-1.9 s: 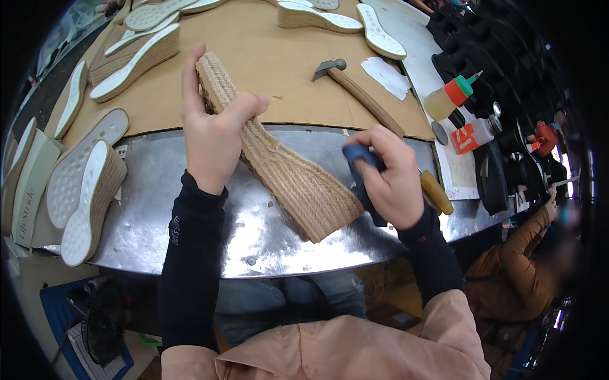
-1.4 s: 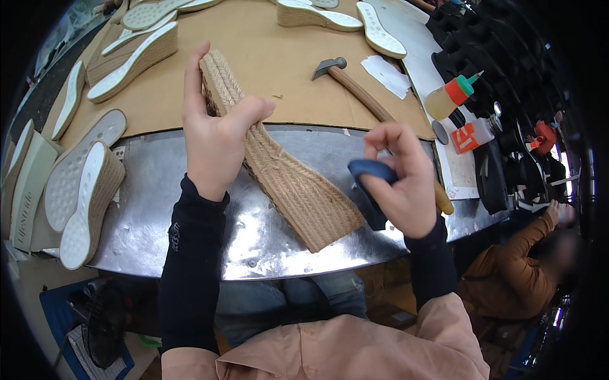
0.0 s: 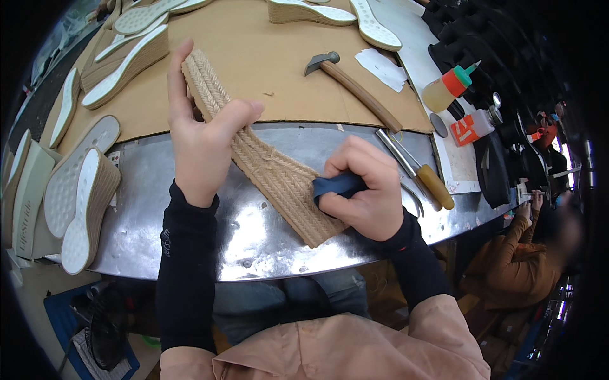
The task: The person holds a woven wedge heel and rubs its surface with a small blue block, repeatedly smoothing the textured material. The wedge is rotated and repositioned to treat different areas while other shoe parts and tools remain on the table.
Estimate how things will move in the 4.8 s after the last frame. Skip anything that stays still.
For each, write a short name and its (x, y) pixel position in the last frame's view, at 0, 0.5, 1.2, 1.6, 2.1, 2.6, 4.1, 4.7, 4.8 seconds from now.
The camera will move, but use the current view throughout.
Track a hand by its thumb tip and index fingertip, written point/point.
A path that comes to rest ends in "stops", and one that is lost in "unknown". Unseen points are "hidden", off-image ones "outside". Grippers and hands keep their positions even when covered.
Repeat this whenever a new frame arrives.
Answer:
woven jute wedge sole: (262, 163) (263, 164) (266, 163) (261, 161) (263, 161) (262, 161) (261, 171) stops
blue cloth: (337, 186) (352, 193) (358, 198) (349, 187) (341, 180) (359, 189) (385, 185) (370, 232) (364, 231)
left hand: (248, 102)/(200, 45) (247, 102)/(198, 48) (251, 104)/(200, 46) (241, 101)/(189, 45) (242, 101)/(189, 46) (245, 100)/(194, 46) (236, 100)/(198, 54) (235, 105)/(190, 52) (235, 104)/(189, 51)
right hand: (337, 197)/(346, 184) (339, 195)/(351, 185) (345, 198)/(355, 189) (340, 191)/(350, 181) (336, 189)/(346, 178) (344, 193)/(352, 180) (394, 139)/(376, 138) (370, 216)/(368, 206) (358, 218)/(359, 207)

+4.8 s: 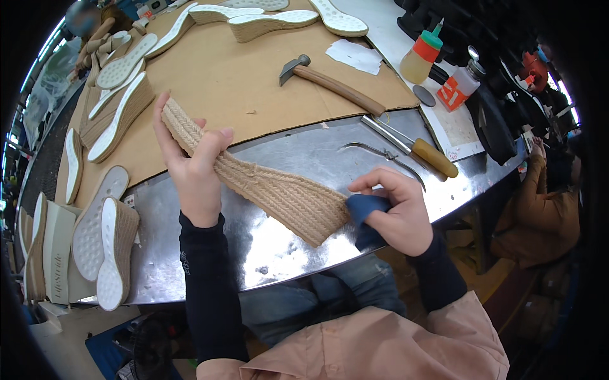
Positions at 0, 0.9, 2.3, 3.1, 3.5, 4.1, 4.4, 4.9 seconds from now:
blue cloth: (365, 215) (378, 183) (385, 164) (395, 197) (493, 133) (485, 116) (484, 114) (328, 189)
left hand: (217, 130)/(167, 94) (219, 125)/(168, 89) (218, 128)/(177, 100) (223, 132)/(175, 94) (220, 134)/(179, 96) (227, 133)/(183, 96) (229, 130)/(185, 94) (233, 130)/(184, 89)
right hand: (357, 204)/(355, 193) (370, 180)/(363, 161) (388, 145)/(387, 139) (411, 143)/(399, 138) (503, 93)/(498, 92) (479, 64)/(476, 66) (478, 64)/(478, 65) (327, 192)/(312, 170)

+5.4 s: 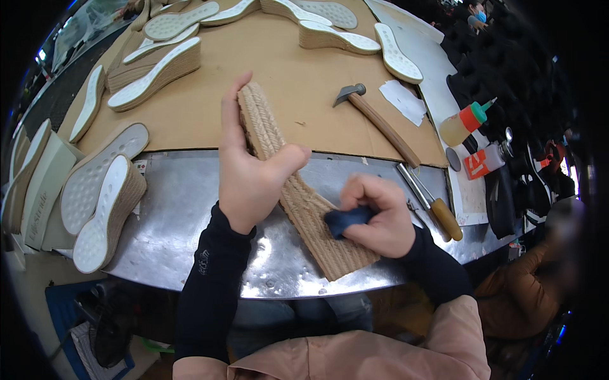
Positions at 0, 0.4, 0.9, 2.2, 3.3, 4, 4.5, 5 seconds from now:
woven jute wedge sole: (298, 197) (299, 197) (299, 196) (305, 199) (308, 199) stops
blue cloth: (346, 219) (349, 219) (344, 212) (355, 211) (354, 209) (351, 205) (345, 202) (344, 201)
left hand: (298, 147)/(255, 78) (300, 149)/(258, 78) (301, 148)/(259, 80) (299, 144)/(265, 96) (303, 146)/(268, 98) (306, 148)/(271, 107) stops
right hand: (341, 225)/(355, 215) (344, 226)/(354, 214) (344, 219)/(353, 207) (342, 215)/(351, 203) (343, 214)/(352, 202) (345, 208)/(358, 198) (346, 208)/(359, 198) (343, 210)/(352, 197)

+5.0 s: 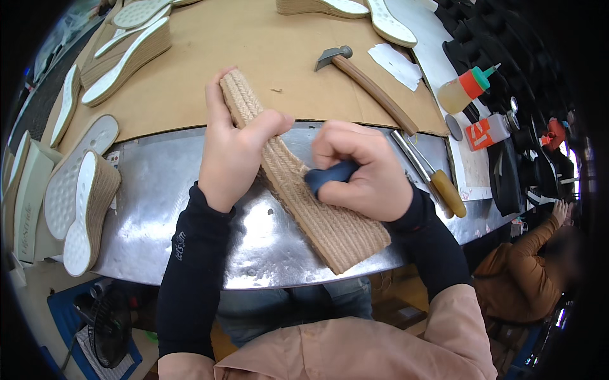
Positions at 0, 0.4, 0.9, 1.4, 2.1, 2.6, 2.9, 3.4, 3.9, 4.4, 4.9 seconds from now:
blue cloth: (329, 176) (344, 186) (329, 177) (344, 177) (333, 186) (338, 187) (333, 184) (347, 190) (348, 192) (343, 188) (332, 183)
left hand: (279, 117)/(240, 76) (280, 117)/(242, 77) (280, 117)/(242, 76) (283, 119)/(244, 77) (286, 120)/(246, 78) stops
right hand: (329, 186)/(339, 171) (334, 191)/(348, 177) (327, 183)/(339, 174) (333, 185)/(321, 175) (330, 193)/(339, 183) (331, 193)/(343, 180) (334, 195)/(344, 178) (335, 197)/(343, 183) (332, 197)/(343, 184) (334, 195)/(345, 182) (334, 191)/(345, 179)

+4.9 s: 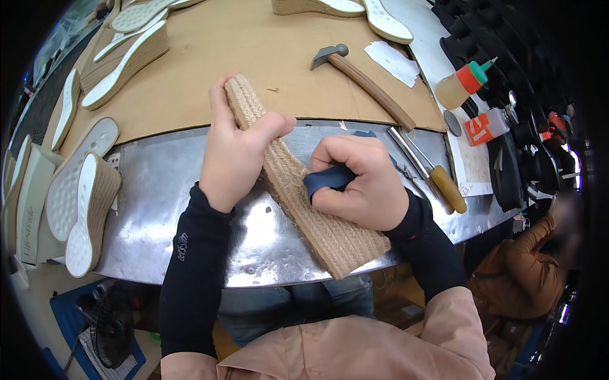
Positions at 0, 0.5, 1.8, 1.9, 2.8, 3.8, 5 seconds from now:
woven jute wedge sole: (290, 182) (291, 182) (290, 183) (287, 184) (282, 184) (278, 181) (275, 185)
blue cloth: (328, 180) (341, 185) (337, 172) (316, 186) (352, 159) (326, 181) (514, 182)
left hand: (285, 117)/(244, 83) (282, 120)/(245, 85) (279, 120)/(243, 83) (278, 119)/(244, 84) (271, 115)/(232, 69) (268, 118)/(229, 66) (264, 119)/(226, 64)
right hand: (331, 188)/(341, 175) (331, 193)/(339, 181) (329, 167)/(326, 152) (320, 187)/(314, 165) (341, 160)/(323, 140) (317, 189)/(323, 178) (532, 141)/(526, 143)

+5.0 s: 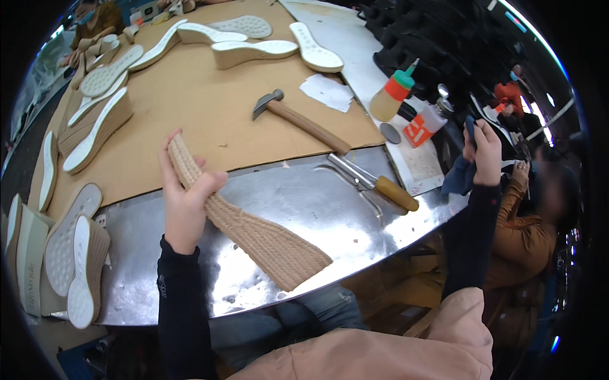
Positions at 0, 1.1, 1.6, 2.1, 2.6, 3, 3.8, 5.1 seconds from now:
woven jute wedge sole: (236, 225) (244, 222) (241, 216) stops
blue cloth: (462, 166) (406, 159) (267, 212) (268, 208) (270, 209) (272, 211) (277, 212) (279, 212)
left hand: (217, 174)/(181, 132) (222, 171)/(190, 139) (222, 167)/(190, 141) (223, 169)/(191, 145) stops
right hand: (470, 122)/(465, 126) (408, 132)/(406, 123) (264, 219)/(263, 204) (268, 218)/(267, 203) (266, 220)/(266, 203) (265, 217)/(267, 206) stops

